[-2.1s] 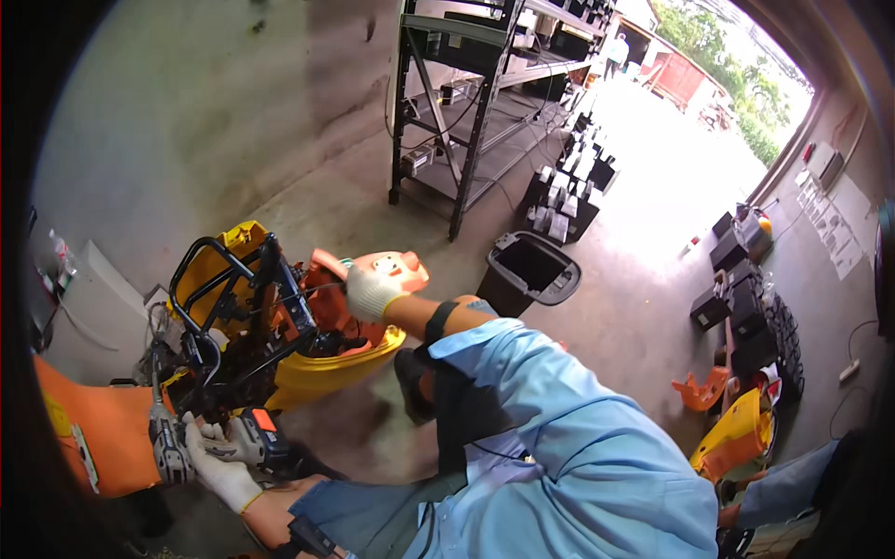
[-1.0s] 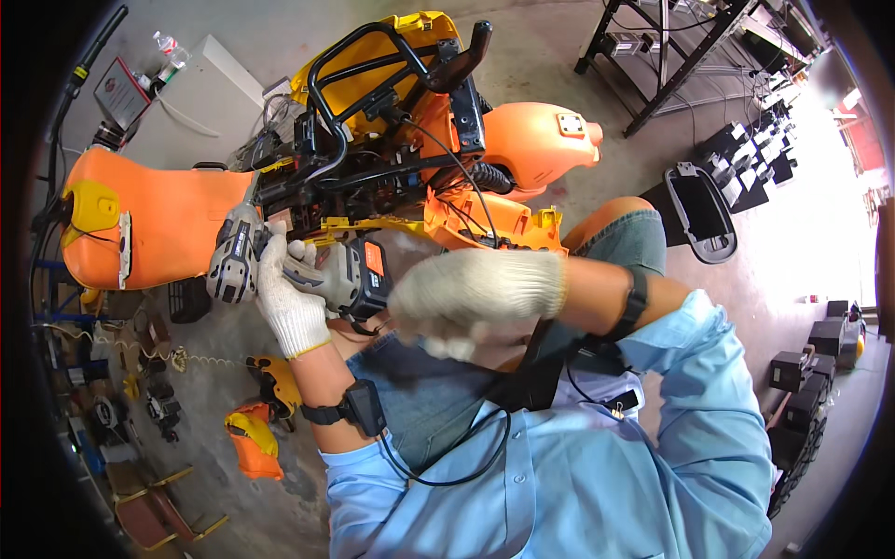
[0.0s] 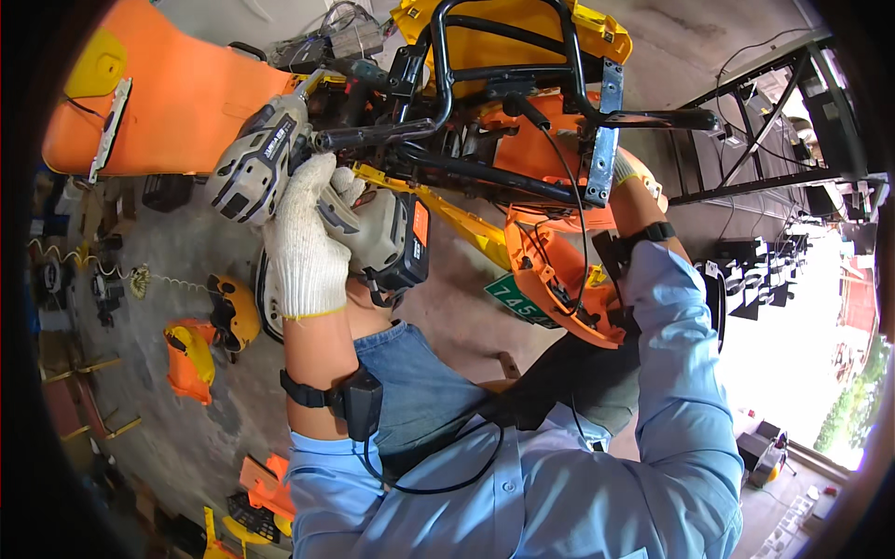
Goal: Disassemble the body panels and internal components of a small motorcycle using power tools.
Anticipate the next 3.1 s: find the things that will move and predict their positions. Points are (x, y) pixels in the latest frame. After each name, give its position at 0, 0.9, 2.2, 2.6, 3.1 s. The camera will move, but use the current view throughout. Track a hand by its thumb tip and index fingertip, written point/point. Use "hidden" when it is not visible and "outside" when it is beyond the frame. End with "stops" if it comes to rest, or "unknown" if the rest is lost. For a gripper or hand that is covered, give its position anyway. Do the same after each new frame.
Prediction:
grey cordless impact wrench: (315, 198) (327, 196) (264, 219) (285, 209) (303, 203)
left hand: (321, 159)/(314, 149) (328, 151)/(329, 145) (228, 183)/(243, 174) (262, 167)/(274, 164) (290, 163)/(297, 158)
right hand: (568, 152)/(564, 164) (561, 130)/(556, 137) (498, 132)/(497, 129) (544, 120)/(532, 126) (550, 128)/(547, 125)

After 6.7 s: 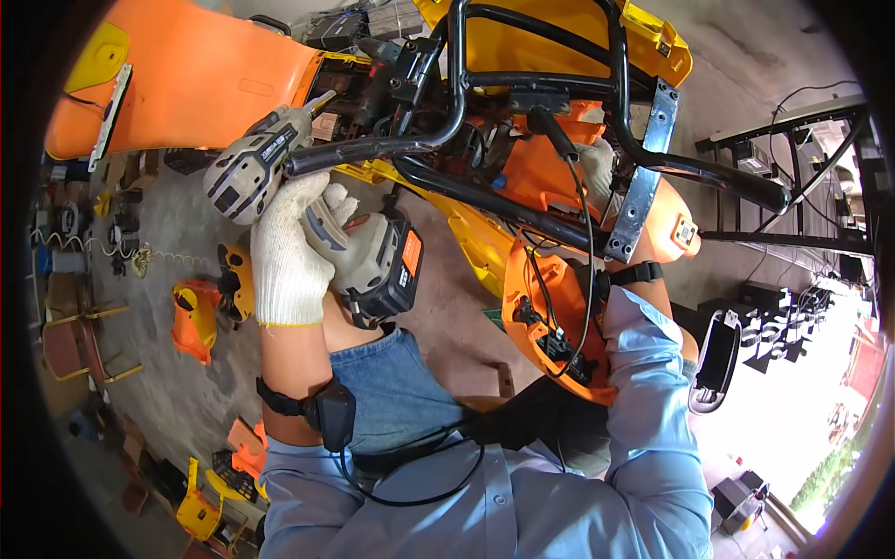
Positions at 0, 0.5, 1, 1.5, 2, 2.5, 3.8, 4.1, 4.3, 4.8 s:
grey cordless impact wrench: (310, 214) (307, 218) (301, 210) (298, 198) (285, 222) (293, 231) (322, 210) (282, 241) (277, 236) (274, 243)
orange tail panel with green license plate: (555, 326) (555, 326) (555, 326) (555, 326) (550, 322) (584, 321) (572, 32) (499, 102) (481, 112) (481, 112)
long yellow side panel: (475, 240) (475, 240) (475, 240) (475, 240) (475, 240) (475, 240) (475, 240) (475, 240) (475, 240) (510, 253)
left hand: (310, 175)/(311, 159) (301, 185)/(308, 172) (289, 171)/(296, 167) (288, 153)/(298, 153) (268, 181)/(281, 183) (269, 190)/(277, 195) (263, 214)/(268, 214) (257, 203)/(265, 202) stops

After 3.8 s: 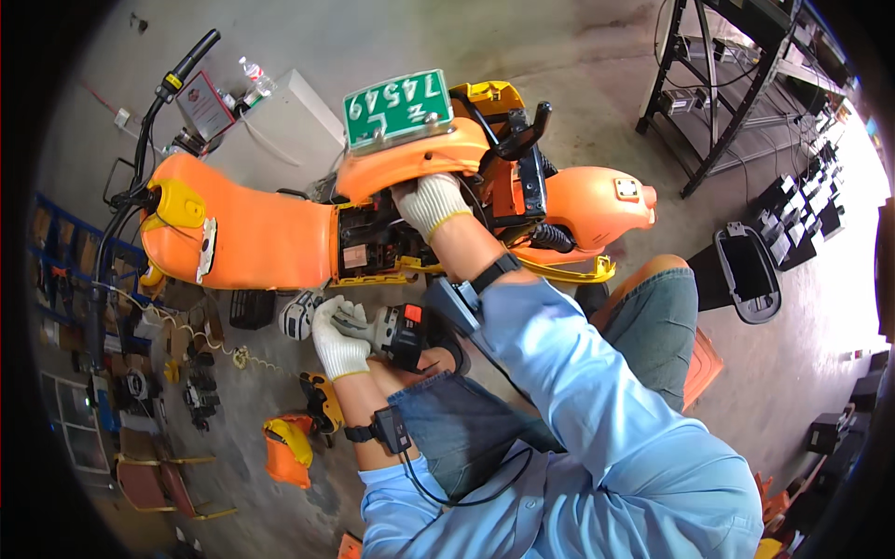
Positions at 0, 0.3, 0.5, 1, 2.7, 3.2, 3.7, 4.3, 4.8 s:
grey cordless impact wrench: (350, 326) (332, 350) (328, 350) (327, 353) (327, 373) (331, 364) (330, 370) (327, 386) (484, 346)
orange tail panel with green license plate: (411, 151) (384, 209) (382, 220) stops
long yellow side panel: (538, 270) (538, 270) (538, 270) (474, 292) (435, 243) (463, 245) (473, 314) (495, 283) (495, 283)
left hand: (314, 339)/(318, 339) (307, 330)/(312, 329) (307, 331)/(312, 330) (307, 330)/(312, 330) (305, 353)/(309, 352) (310, 342)/(313, 340) (297, 338)/(303, 334) (336, 397)/(313, 339) (474, 324)/(491, 316)
right hand: (395, 199)/(386, 188) (398, 247)/(396, 240) (433, 287)/(437, 288) (499, 299)/(497, 294) (401, 294)/(394, 290) (455, 305)/(438, 299) (503, 320)/(516, 319) (497, 264)/(501, 268) (508, 262)/(503, 276)

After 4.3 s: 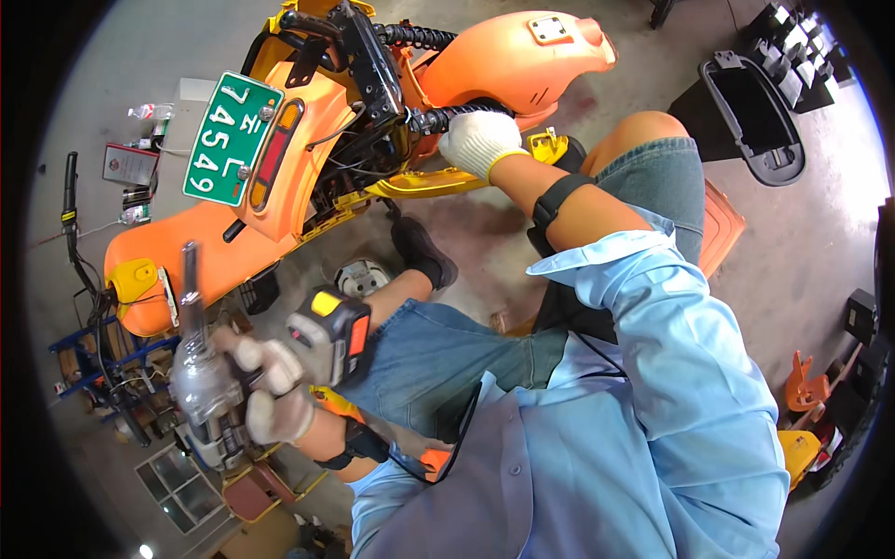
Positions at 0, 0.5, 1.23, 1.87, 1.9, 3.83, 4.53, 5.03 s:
grey cordless impact wrench: (252, 372) (445, 252) (454, 235) (457, 236) (458, 235) (385, 261) (317, 313) (280, 348)
long yellow side panel: (454, 180) (454, 180) (454, 180) (454, 180) (454, 180) (454, 180) (391, 209) (397, 182)
left hand: (261, 382)/(229, 326) (428, 226)/(451, 211) (430, 207)/(449, 194) (440, 212)/(446, 201) (444, 221)/(441, 205) (369, 250)/(396, 230) (331, 300)/(307, 276) (283, 330)/(264, 319)
right hand: (455, 139)/(465, 140) (456, 140)/(457, 157) (447, 191)/(467, 188) (438, 171)/(441, 164) (435, 170)/(437, 163) (423, 138)/(431, 146) (433, 223)/(431, 213) (455, 174)/(449, 160)

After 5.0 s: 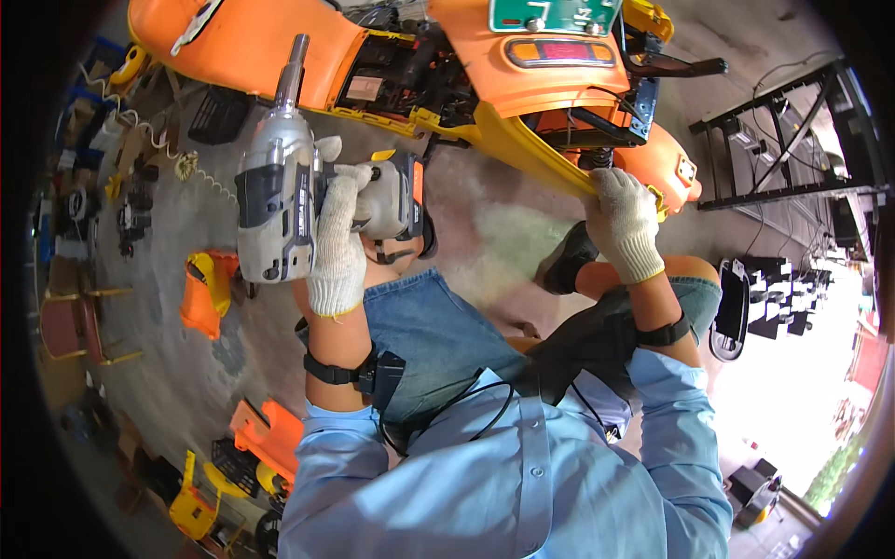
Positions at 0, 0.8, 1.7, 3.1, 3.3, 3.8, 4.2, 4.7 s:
grey cordless impact wrench: (308, 196) (301, 209) (307, 200) (323, 205) (335, 197) (345, 197) (346, 198) (306, 147)
orange tail panel with green license plate: (545, 53) (545, 53) (545, 53) (713, 96) (697, 186) (684, 142) (663, 187) (646, 216)
left hand: (348, 178)/(315, 144) (332, 184)/(312, 151) (347, 184)/(338, 169) (358, 186)/(326, 155) (363, 185)/(335, 156) (379, 183)/(350, 154) (379, 189)/(344, 155) (322, 108)/(318, 100)
right hand: (590, 196)/(596, 184) (595, 210)/(595, 194) (585, 187)/(590, 175) (736, 131)/(751, 125) (708, 234)/(729, 228) (682, 176)/(674, 161) (616, 189)/(616, 213) (577, 268)/(573, 273)

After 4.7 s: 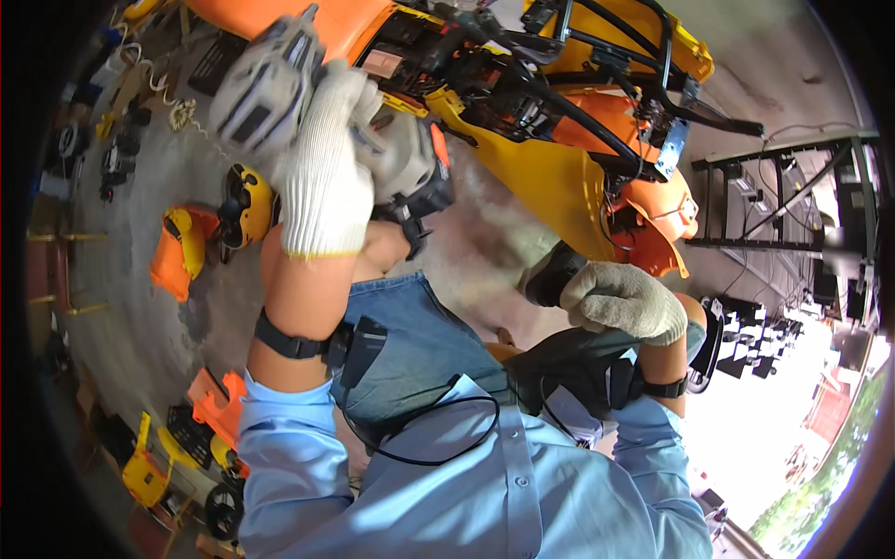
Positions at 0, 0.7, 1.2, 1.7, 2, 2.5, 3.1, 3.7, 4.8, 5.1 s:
grey cordless impact wrench: (322, 119) (309, 130) (369, 163) (399, 163) (466, 218) (468, 217) (454, 214) (470, 225) (456, 214) (450, 209)
left hand: (350, 79)/(344, 68) (317, 97)/(316, 99) (323, 85)/(330, 86) (399, 134)/(402, 137) (467, 197)/(470, 191) (469, 196)/(467, 194) (453, 194)/(454, 190) (457, 208)/(466, 208) (451, 197)/(455, 194) (450, 191)/(452, 191)
right hand: (580, 295)/(573, 298) (487, 171)/(491, 169) (489, 163)/(488, 160) (560, 222)/(561, 225) (579, 234)/(582, 231) (583, 239)/(591, 243) (570, 238)/(573, 235) (559, 245)/(563, 233) (556, 240)/(559, 226) (564, 238)/(569, 228)

